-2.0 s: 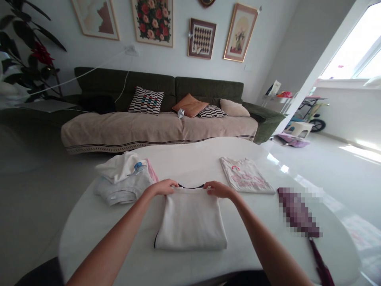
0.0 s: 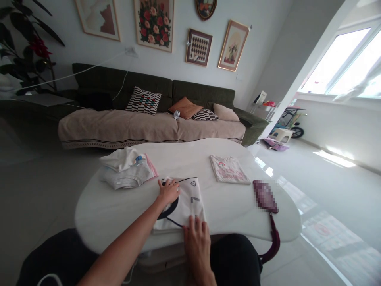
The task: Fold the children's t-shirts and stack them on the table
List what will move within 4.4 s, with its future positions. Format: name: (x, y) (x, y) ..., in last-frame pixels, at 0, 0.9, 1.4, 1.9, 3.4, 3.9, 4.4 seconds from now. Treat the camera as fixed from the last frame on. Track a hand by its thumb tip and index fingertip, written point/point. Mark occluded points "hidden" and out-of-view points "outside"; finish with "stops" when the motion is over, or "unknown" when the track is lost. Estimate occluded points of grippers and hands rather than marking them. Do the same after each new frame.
left hand: (180, 191)/(180, 189) (170, 221)/(175, 210) (182, 222)/(180, 205) (181, 222)/(179, 205) (180, 221)/(179, 204) (181, 220)/(174, 202) (156, 203)/(157, 201)
right hand: (187, 227)/(188, 216) (193, 218)/(198, 206) (205, 194)/(201, 191) (197, 182)/(195, 181) (171, 176)/(170, 177) (189, 198)/(194, 187) (199, 216)/(201, 215)

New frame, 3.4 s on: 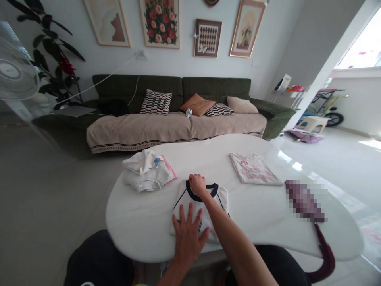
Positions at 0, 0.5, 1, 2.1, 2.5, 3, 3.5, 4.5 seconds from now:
white number 7 jersey with navy collar: (201, 208) (202, 210) (201, 212) (259, 162) (257, 166) stops
white t-shirt with blue print: (141, 161) (141, 161) (141, 161) (141, 161) (141, 161) (141, 161) (143, 162) (197, 204)
light grey t-shirt: (148, 180) (148, 180) (148, 180) (148, 180) (148, 180) (148, 180) (148, 180) (152, 172)
left hand: (206, 228)/(203, 209) (207, 227)/(198, 207) (179, 207)/(179, 205) (244, 159)/(243, 157) (243, 169)/(238, 167) (205, 179)/(204, 176) (154, 168)/(154, 166) (142, 165)/(140, 163)
right hand: (191, 178)/(190, 179) (213, 202)/(217, 189) (226, 222)/(228, 221) (277, 166)/(276, 166) (274, 170)/(275, 166) (246, 186)/(245, 180) (235, 212)/(232, 203) (236, 213)/(232, 204)

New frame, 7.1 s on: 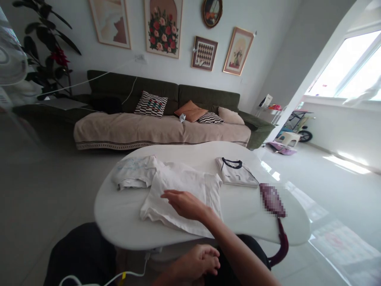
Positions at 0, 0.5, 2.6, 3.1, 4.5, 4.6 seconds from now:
white t-shirt with blue print: (183, 195) (183, 195) (173, 196) (187, 190) stops
left hand: (210, 243)/(210, 235) (165, 222)/(169, 210) (187, 203)/(184, 194) (188, 203)/(185, 190) (168, 215)/(167, 202) unknown
right hand: (173, 202)/(160, 198) (215, 233)/(212, 220) (201, 175)/(198, 172) (193, 224)/(196, 208) unknown

